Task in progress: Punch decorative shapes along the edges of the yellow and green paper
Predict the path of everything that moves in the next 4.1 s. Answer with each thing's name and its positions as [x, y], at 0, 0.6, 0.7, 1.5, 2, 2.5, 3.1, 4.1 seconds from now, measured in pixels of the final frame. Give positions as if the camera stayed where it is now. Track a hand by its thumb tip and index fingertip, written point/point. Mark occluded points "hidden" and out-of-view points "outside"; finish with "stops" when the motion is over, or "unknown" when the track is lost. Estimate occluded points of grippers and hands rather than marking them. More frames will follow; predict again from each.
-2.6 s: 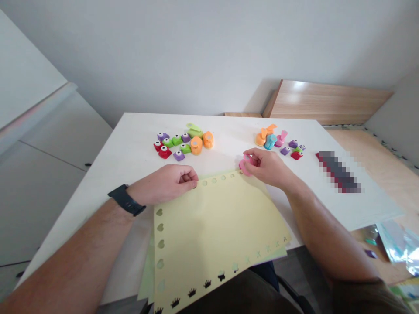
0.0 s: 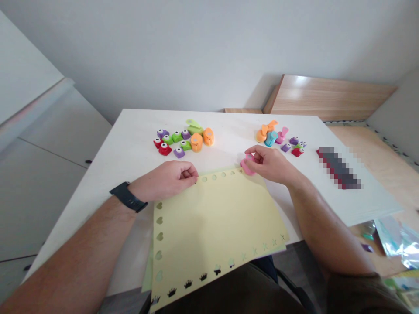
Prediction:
right hand: [248, 161]/[248, 158] [245, 146]/[248, 152] [243, 143]/[247, 150] [241, 147]/[250, 159] stops

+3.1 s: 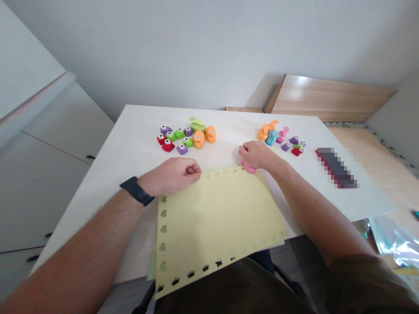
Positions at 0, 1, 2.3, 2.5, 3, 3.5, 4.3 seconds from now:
right hand: [242, 148]/[246, 155] [244, 148]/[246, 157] [242, 144]/[246, 157] [243, 142]/[247, 157] [253, 151]/[254, 149] [253, 156]/[256, 155] [248, 156]/[258, 159]

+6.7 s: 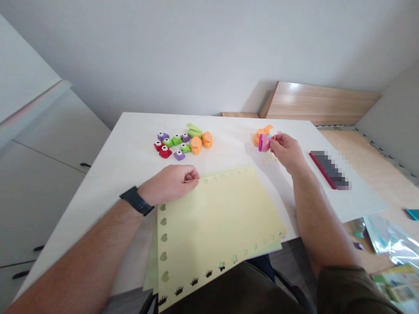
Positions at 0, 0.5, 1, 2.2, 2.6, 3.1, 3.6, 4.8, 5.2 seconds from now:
pink craft punch: hidden [263, 141] [260, 145] [262, 141] [262, 142] [259, 141] [258, 149] [259, 143] [261, 144]

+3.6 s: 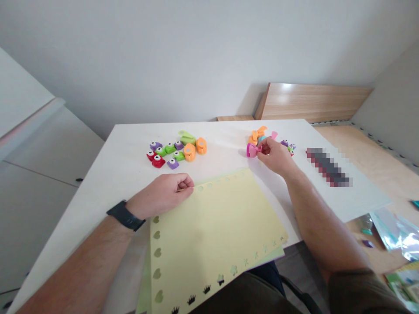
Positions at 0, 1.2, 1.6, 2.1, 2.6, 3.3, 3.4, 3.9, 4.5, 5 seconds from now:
yellow paper sheet with punched edges: [211, 235] [211, 234] [210, 233] [211, 233] [208, 246] stops
pink craft punch: [253, 151] [253, 145] [255, 146] [259, 146] [258, 148] [243, 154] [240, 152] [235, 154] stops
left hand: [192, 189]/[190, 192] [192, 189]/[191, 192] [192, 189]/[190, 192] [193, 188]/[191, 192] [197, 195]/[193, 199] stops
right hand: [259, 153]/[260, 150] [259, 142]/[259, 146] [260, 142]/[259, 149] [262, 141]/[265, 150] [263, 141]/[264, 150] [247, 149]/[248, 144] [246, 151]/[246, 144] [246, 181]/[246, 173] [255, 166]/[252, 167] [266, 154]/[265, 156]

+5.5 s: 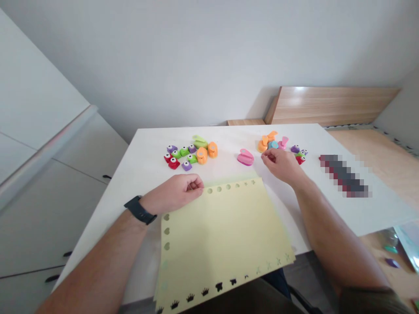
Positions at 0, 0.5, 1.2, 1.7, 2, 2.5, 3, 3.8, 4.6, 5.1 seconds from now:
yellow paper sheet with punched edges: [221, 236] [219, 237] [214, 244] [214, 243] [216, 244] [217, 245] [257, 252] [255, 251] [253, 243] [254, 244]
orange craft punch: [212, 150] [212, 150] [213, 146] [229, 150] [241, 157] [240, 160] [235, 163] [233, 165] stops
left hand: [206, 191]/[201, 193] [208, 192]/[203, 194] [209, 196]/[206, 197] [208, 196]/[208, 196] [207, 206]/[208, 200] [218, 197]/[212, 207] [227, 207]/[222, 215] [226, 213]/[224, 206] [225, 203]/[220, 208] [226, 203]/[220, 208]
right hand: [264, 158]/[264, 159] [246, 158]/[245, 155] [212, 149]/[211, 144] [229, 147]/[231, 146] [244, 153]/[247, 152] [243, 158]/[246, 157] [237, 161]/[240, 158] [236, 163]/[236, 157] [237, 161]/[229, 158] [239, 161]/[230, 157]

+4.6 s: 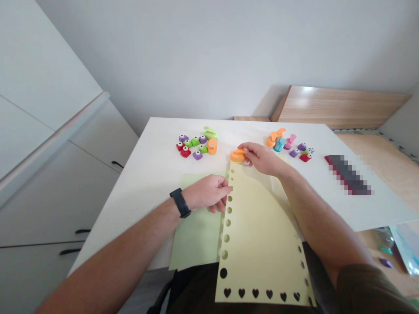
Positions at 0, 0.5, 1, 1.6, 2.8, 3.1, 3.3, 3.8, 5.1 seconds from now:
orange craft punch: [238, 155] [240, 156] [240, 158] [239, 161] [237, 163] stops
right hand: [247, 152]/[239, 149] [249, 152]/[241, 149] [250, 156]/[240, 153] [248, 158]/[238, 156] [246, 159]/[234, 156] [237, 160]/[231, 155] [235, 156]/[232, 150] [232, 156]/[233, 155] [234, 153]/[232, 157]

